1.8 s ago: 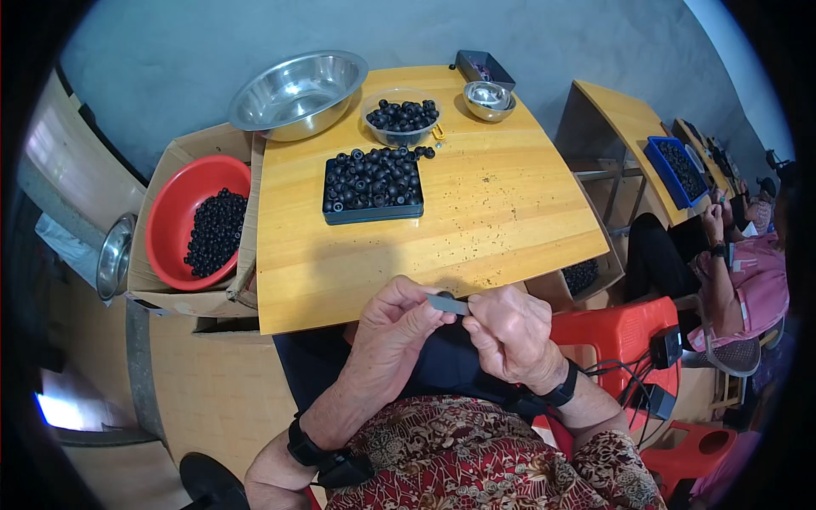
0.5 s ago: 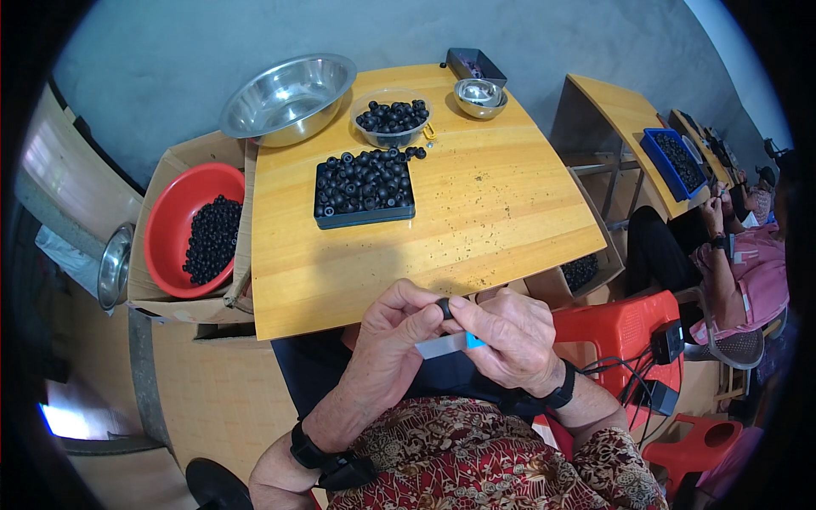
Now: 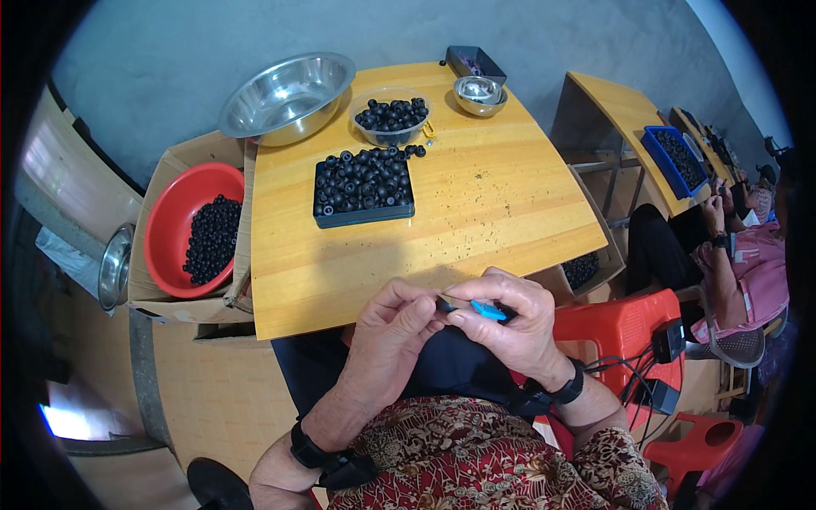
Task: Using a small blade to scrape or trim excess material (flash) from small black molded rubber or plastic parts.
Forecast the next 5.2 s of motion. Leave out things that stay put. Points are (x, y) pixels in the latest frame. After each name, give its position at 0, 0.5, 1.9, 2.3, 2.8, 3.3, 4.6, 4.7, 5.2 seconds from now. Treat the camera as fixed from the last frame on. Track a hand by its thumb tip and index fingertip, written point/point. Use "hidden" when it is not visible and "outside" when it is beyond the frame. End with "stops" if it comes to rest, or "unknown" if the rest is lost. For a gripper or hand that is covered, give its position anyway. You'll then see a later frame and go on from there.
small black molded part: (445, 305) (444, 310) (457, 302) (456, 296) (463, 296) (461, 297) (457, 293) stops
left hand: (418, 306)/(427, 296) (431, 309)/(439, 292) (442, 312)/(447, 291) (443, 305)/(446, 289) (448, 299)/(454, 280) (447, 302)/(458, 285) (441, 302)/(447, 284) stops
right hand: (451, 322)/(456, 290) (454, 322)/(449, 292) (465, 331)/(483, 312) (468, 318)/(483, 303) (466, 320)/(476, 287) (474, 318)/(474, 286) (462, 325)/(486, 297) (463, 321)/(486, 295) (467, 312)/(485, 288)

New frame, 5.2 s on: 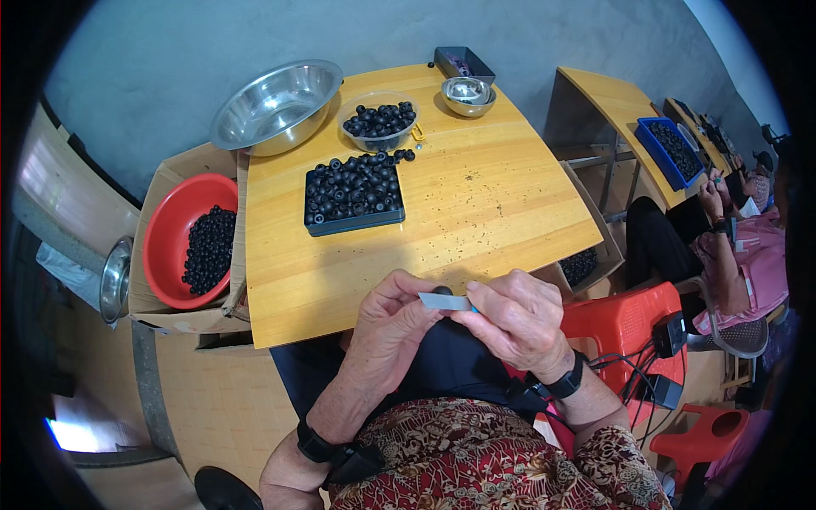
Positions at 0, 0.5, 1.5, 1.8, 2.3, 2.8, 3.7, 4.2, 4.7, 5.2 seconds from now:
small blade with blue handle: (459, 303) (456, 303) (457, 332) (453, 318) (485, 294) (490, 273) (498, 266) (497, 264) (494, 264) (472, 271)
small black molded part: (442, 293) (439, 294) (440, 293) (439, 291) (280, 216) hidden hidden hidden hidden hidden
left hand: (428, 306)/(432, 288) (423, 304)/(424, 294) (426, 295)/(428, 295) (424, 291)/(429, 289) (274, 221)/(271, 219) (361, 149)/(362, 136) (436, 190)/(438, 183) (429, 270)/(430, 254) (395, 258)/(399, 243) (379, 282)/(380, 276)
right hand: (458, 316)/(474, 291) (456, 312)/(470, 293) (455, 318)/(453, 291) (450, 311)/(448, 283) (469, 297)/(459, 271) (468, 270)/(469, 259) (477, 263)/(474, 254) (474, 261)/(471, 251) (473, 262)/(470, 253) (450, 278)/(446, 262)

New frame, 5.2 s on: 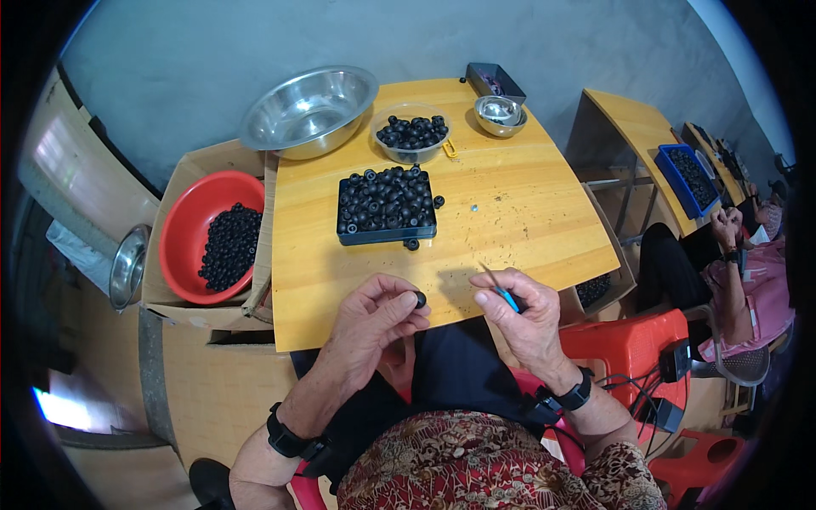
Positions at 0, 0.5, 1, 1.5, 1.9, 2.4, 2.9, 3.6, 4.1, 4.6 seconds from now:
small blade with blue handle: (501, 292) (471, 328) (486, 321) (452, 333) (450, 332) (446, 328) (463, 313) (475, 342) (462, 358) (464, 334)
small black molded part: (418, 300) (437, 323) (438, 325) (439, 324) (438, 324) (434, 322) (459, 366) (450, 332) (448, 329) (442, 327)
left hand: (412, 297)/(412, 291) (418, 325)/(429, 314) (425, 331)/(434, 317) (426, 333)/(431, 325) (425, 331)/(433, 320) (427, 330)/(434, 320) (443, 363)/(445, 348) (436, 337)/(444, 319) stops
right hand: (480, 298)/(476, 282) (443, 342)/(446, 314) (475, 332)/(486, 301) (463, 344)/(472, 336) (458, 345)/(471, 338) (455, 341)/(466, 335) (467, 319)/(474, 314) (455, 352)/(462, 323) (465, 352)/(459, 334) (468, 347)/(476, 321)

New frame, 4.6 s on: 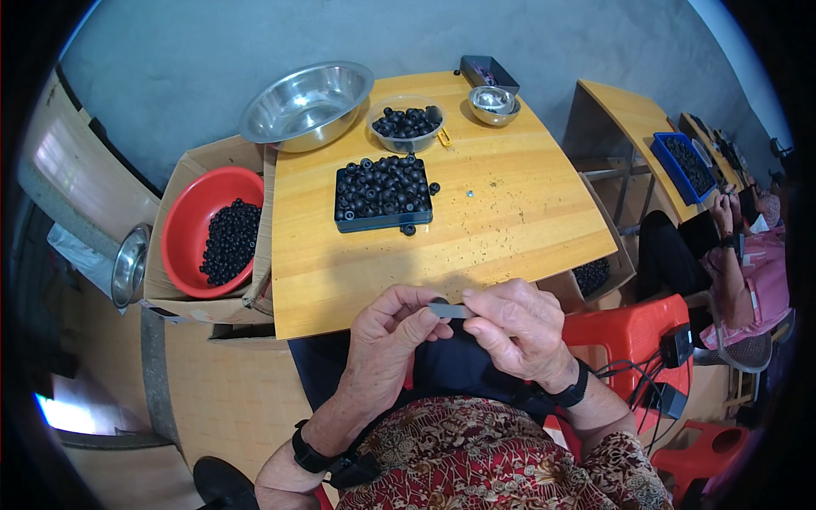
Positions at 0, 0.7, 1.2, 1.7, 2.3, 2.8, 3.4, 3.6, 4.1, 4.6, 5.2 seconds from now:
small blade with blue handle: (460, 311) (454, 313) (450, 310) (470, 283) (452, 316) (449, 308) (476, 311) (461, 325) (451, 334) (472, 302) (465, 307)
right hand: (465, 324)/(471, 297) (460, 326)/(465, 298) (456, 322)/(458, 295) (478, 293)/(483, 274) (457, 327)/(461, 298) (461, 317)/(463, 293) (450, 326)/(457, 292) (454, 326)/(452, 299) (456, 330)/(450, 304) (457, 318)/(456, 295) (454, 323)/(449, 298)

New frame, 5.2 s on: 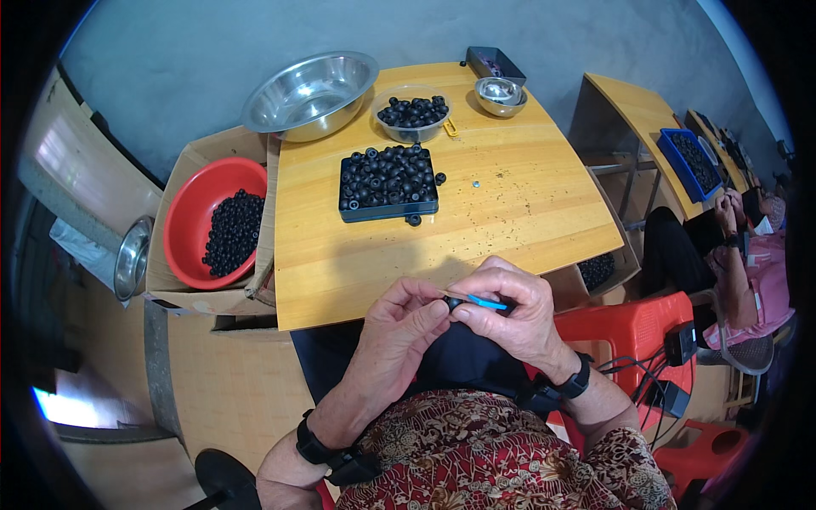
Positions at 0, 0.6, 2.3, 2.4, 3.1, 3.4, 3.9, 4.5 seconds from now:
small blade with blue handle: (471, 298) (464, 318) (454, 308) stops

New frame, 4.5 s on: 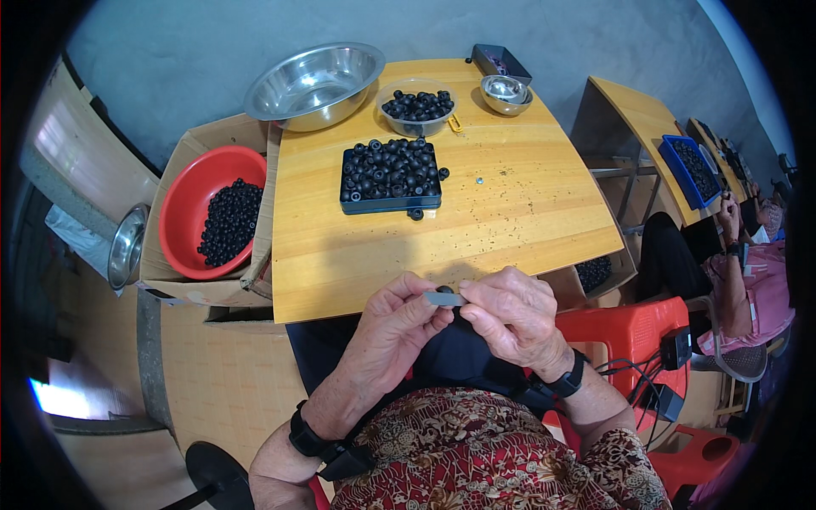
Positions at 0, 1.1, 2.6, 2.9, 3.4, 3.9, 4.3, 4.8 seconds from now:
small blade with blue handle: (454, 300) (464, 316) (508, 262) (513, 259) (515, 253) (512, 242) (488, 276) (486, 288)
small black molded part: (416, 213) (416, 213) (416, 213) (421, 219) (429, 229) (437, 238) (455, 280) (453, 286)
right hand: (462, 309)/(468, 290) (460, 312)/(460, 285) (487, 269)/(485, 255) (492, 264)/(487, 253) (498, 258)/(492, 249) (497, 249)/(491, 244) (468, 287)/(466, 274) (467, 298)/(469, 282)

